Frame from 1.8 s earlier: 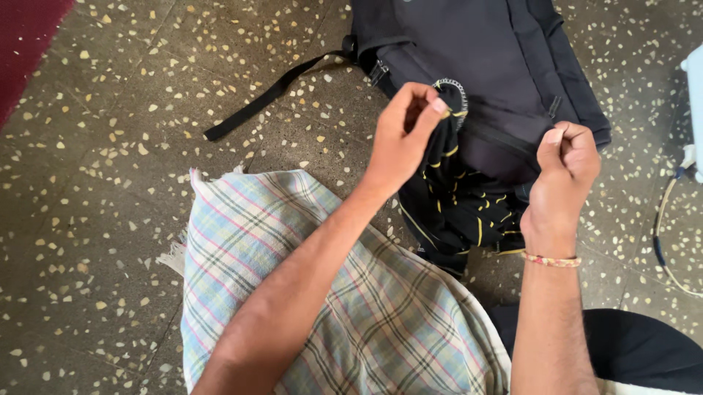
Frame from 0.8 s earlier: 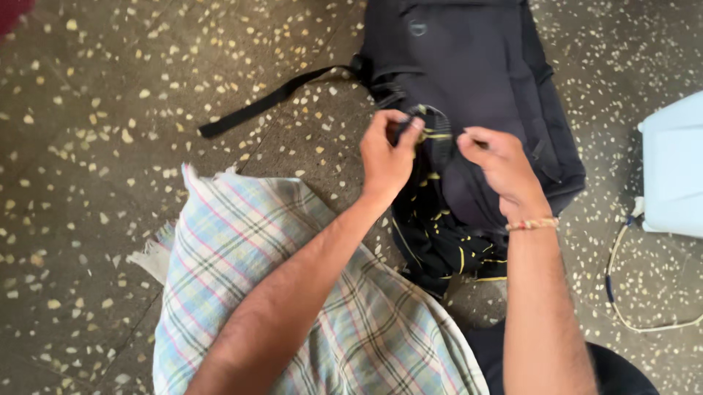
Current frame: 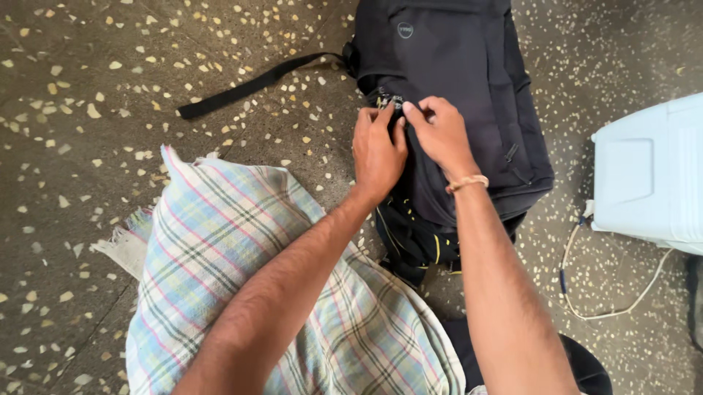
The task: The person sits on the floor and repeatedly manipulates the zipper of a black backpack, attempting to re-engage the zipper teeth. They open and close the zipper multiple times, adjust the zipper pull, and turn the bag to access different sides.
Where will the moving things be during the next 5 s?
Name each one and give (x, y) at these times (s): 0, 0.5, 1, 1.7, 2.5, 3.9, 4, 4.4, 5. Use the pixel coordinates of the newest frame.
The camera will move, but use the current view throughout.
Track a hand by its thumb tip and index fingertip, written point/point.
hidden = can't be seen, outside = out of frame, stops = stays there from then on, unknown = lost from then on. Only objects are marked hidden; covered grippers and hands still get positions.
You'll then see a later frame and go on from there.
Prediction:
black backpack: (453, 99) (450, 102) (457, 99) (456, 89) (464, 87) stops
left hand: (400, 121)/(390, 105) (398, 127)/(385, 108) (406, 153)/(396, 152) (408, 159)/(400, 155) (404, 144)/(398, 142) (402, 152)/(402, 151) (396, 131)/(394, 132) (398, 141)/(397, 135) (390, 107)/(381, 105)
right hand: (408, 107)/(415, 112) (401, 111)/(401, 117) (403, 112)/(402, 113) (406, 110)/(408, 111) (410, 108)/(412, 109) (408, 102)/(410, 101) stops

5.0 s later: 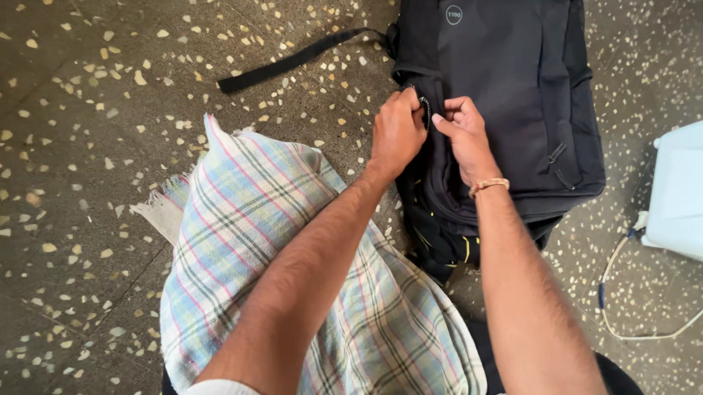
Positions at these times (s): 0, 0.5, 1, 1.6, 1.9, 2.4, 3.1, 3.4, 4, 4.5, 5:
black backpack: (500, 97) (493, 98) (486, 93) (489, 101) (488, 102) (480, 101) (481, 109) (484, 118) (481, 112) (484, 107) (495, 87)
black cloth with yellow stripes: (437, 234) (441, 240) (439, 238) (442, 240) (450, 245) (435, 241) (448, 247) (440, 241) (437, 239) (431, 229) (442, 209)
left hand: (419, 109)/(411, 106) (421, 145)/(412, 141) (432, 150)/(426, 151) (439, 127)/(426, 128) (444, 179)/(436, 171) (412, 131)/(402, 128) (443, 203)/(453, 193) (409, 128)/(406, 130) (408, 116)/(405, 114) (412, 111)/(410, 108) (461, 138)/(454, 132)
right hand: (434, 116)/(439, 105) (435, 119)/(435, 113) (462, 126)/(443, 136) (459, 127)/(439, 134) (452, 126)/(438, 142) (430, 160)/(434, 163) (464, 164)/(461, 165) (454, 164)/(453, 159) (457, 159)/(453, 156) (458, 164)/(455, 157) (473, 161)/(458, 159)

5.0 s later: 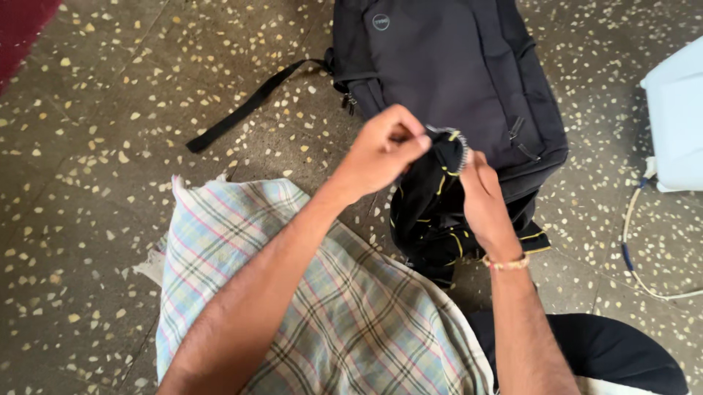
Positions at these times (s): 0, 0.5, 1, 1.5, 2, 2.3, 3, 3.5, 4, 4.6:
black backpack: (448, 88) (448, 98) (433, 88) (448, 108) (464, 109) (447, 115) (450, 119) (460, 127) (470, 130) (467, 133)
black cloth with yellow stripes: (437, 214) (431, 262) (451, 261) (475, 276) (478, 247) (478, 249) (523, 230) (517, 243) (525, 249) (514, 235)
left hand: (430, 145)/(423, 140) (375, 98)/(341, 102) (388, 118)/(385, 114) (443, 188)/(444, 179) (423, 165)/(414, 140) (421, 168)/(409, 149) (437, 192)/(430, 180) (425, 203)/(400, 234) (408, 161)/(374, 170) (405, 163)/(400, 172)
right hand: (460, 158)/(448, 159) (433, 279)/(450, 274) (459, 203)/(445, 210) (478, 244)/(475, 235) (502, 197)/(510, 174) (473, 197)/(477, 178) (473, 176)/(484, 178) (483, 186)/(492, 187) (458, 195)/(466, 182) (428, 199)/(432, 193)

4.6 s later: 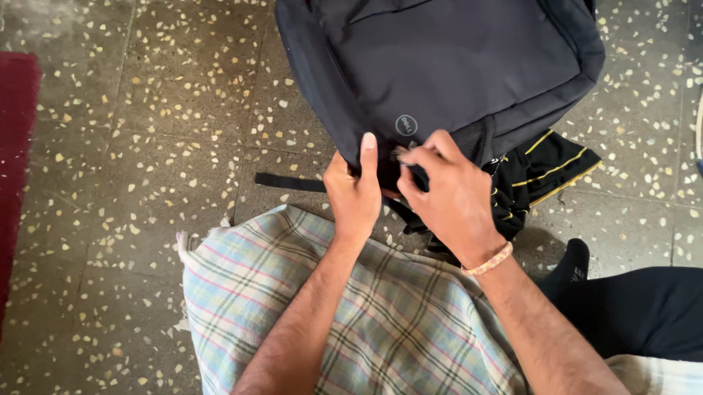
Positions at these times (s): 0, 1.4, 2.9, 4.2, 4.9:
black backpack: (439, 68) (456, 80) stops
black cloth with yellow stripes: (516, 181) (519, 188) (522, 186) stops
left hand: (368, 137)/(372, 145) (400, 160)/(391, 134) (402, 158)/(391, 132) (395, 158)/(388, 134) (390, 155)/(386, 133)
right hand: (406, 169)/(407, 162) (407, 159)/(411, 147) (408, 148)/(418, 147) (439, 136)/(432, 119) (412, 164)/(397, 144)

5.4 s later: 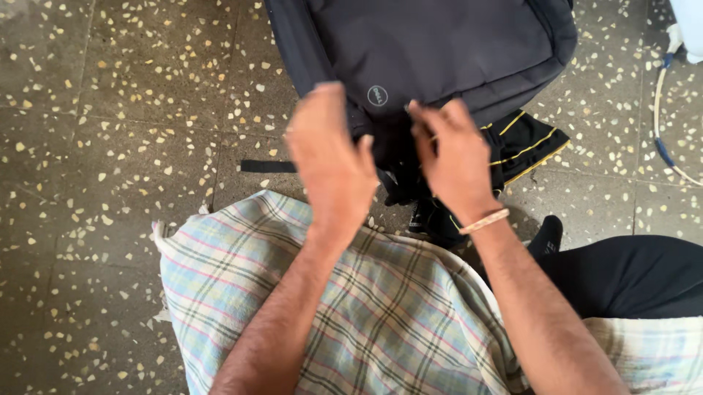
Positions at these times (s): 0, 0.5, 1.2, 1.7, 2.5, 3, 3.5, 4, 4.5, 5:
black backpack: (421, 53) (424, 59) (414, 65) (412, 67) (410, 67) (421, 63) (419, 61) (417, 66) (415, 66) (428, 70)
black cloth with yellow stripes: (497, 162) (496, 166) (490, 165) (499, 166) (466, 175) (484, 164) (476, 165) (480, 162) (459, 176) (457, 169)
left hand: (368, 142)/(337, 97) (391, 178)/(398, 163) (385, 162)/(388, 160) (380, 168)/(385, 166) (355, 122)/(343, 123) (333, 109)/(318, 133) (329, 110)/(320, 130) (319, 101)/(315, 121) (314, 98)/(309, 119) (365, 140)/(316, 125)
right hand: (419, 129)/(414, 108) (400, 143)/(388, 133) (409, 145)/(394, 132) (420, 152)/(417, 128) (495, 106)/(509, 84) (365, 130)/(363, 113) (355, 167)/(354, 160) (374, 197)/(373, 193) (398, 152)/(400, 146) (446, 111)/(446, 111)

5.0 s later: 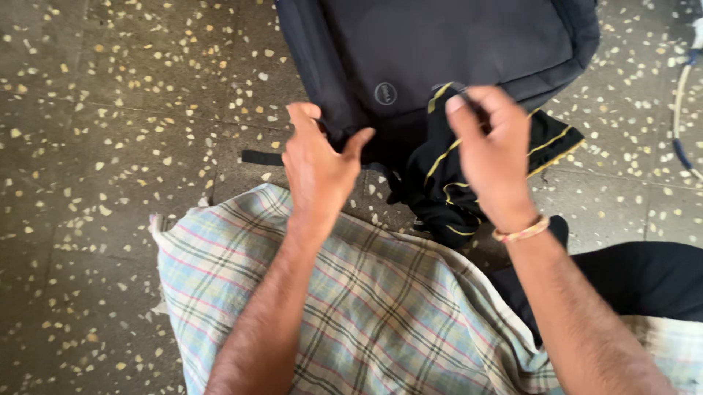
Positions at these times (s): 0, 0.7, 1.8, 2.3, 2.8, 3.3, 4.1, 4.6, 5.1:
black backpack: (437, 60) (419, 40) (415, 37) (420, 37) (425, 26) (419, 24) (424, 11) stops
black cloth with yellow stripes: (461, 165) (473, 160) (485, 151) (490, 149) (497, 142) (498, 147) (491, 145) (490, 145) (480, 148)
left hand: (369, 131)/(318, 113) (407, 103)/(383, 111) (387, 110)/(380, 103) (400, 104)/(398, 101) (373, 97)/(369, 63) (329, 69)/(297, 75) (330, 66)/(312, 71) (334, 60)/(313, 78) (333, 62)/(312, 83)
right hand: (453, 104)/(454, 104) (455, 94)/(456, 96) (404, 117)/(401, 99) (413, 123)/(412, 112) (409, 110)/(411, 98) (405, 132)/(394, 113) (385, 120)/(392, 114) (385, 131)/(377, 84) (397, 103)/(408, 101)

